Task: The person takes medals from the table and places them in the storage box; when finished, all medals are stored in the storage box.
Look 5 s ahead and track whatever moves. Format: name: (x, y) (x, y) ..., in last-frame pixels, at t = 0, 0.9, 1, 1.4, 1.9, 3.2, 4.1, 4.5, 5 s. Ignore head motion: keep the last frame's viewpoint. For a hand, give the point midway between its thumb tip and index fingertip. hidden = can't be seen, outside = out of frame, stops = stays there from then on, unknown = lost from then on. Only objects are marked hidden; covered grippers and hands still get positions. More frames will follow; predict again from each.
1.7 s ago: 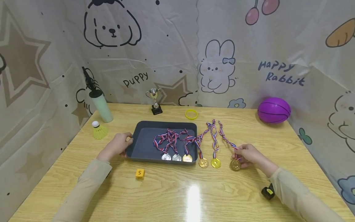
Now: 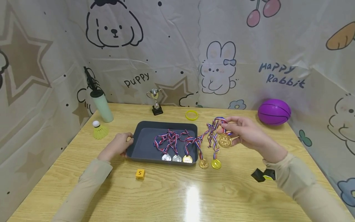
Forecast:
bronze-gold medal with striped ribbon: (225, 141) (164, 128) (161, 127) (154, 122) (156, 139) (158, 156) stops
right hand: (220, 125) (164, 115) (161, 114) (155, 108) (157, 126) (158, 145) (160, 146) (161, 145) (172, 141)

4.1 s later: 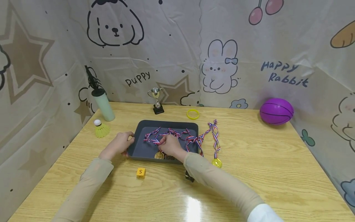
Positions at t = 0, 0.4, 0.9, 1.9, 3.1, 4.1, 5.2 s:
right hand: (160, 145) (162, 144) (173, 140) (222, 151) (216, 154) (216, 155) (218, 154)

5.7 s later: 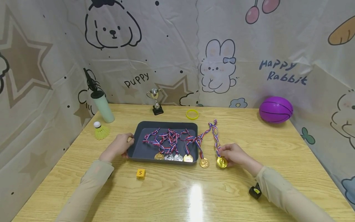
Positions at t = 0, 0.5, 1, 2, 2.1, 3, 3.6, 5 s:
yellow-gold medal with striped ribbon: (222, 162) (222, 161) (222, 154) (225, 130) (224, 131) (184, 117) (156, 121) (150, 152)
right hand: (216, 152) (218, 152) (219, 144) (223, 120) (221, 120) (183, 107) (157, 111) (151, 142)

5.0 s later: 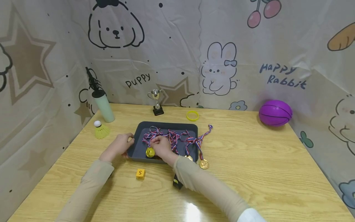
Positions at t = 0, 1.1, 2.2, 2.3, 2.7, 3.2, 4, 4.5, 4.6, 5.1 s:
bronze-gold medal with striped ribbon: (204, 165) (204, 165) (204, 165) (204, 165) (204, 165) (204, 165) (204, 166) (205, 167) (206, 167) (209, 158)
right hand: (151, 142) (152, 146) (156, 146) (159, 146) (184, 143) (205, 149) (200, 155) (200, 155) (201, 154) (206, 145)

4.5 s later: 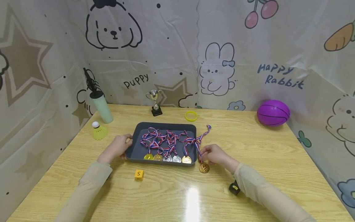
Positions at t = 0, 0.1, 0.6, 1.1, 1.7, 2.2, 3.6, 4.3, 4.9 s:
bronze-gold medal with striped ribbon: (204, 168) (205, 167) (207, 158) (207, 149) (201, 141) (195, 130) (137, 119) (139, 144) (138, 153)
right hand: (199, 156) (200, 155) (204, 146) (204, 138) (199, 130) (192, 118) (139, 106) (141, 132) (139, 142)

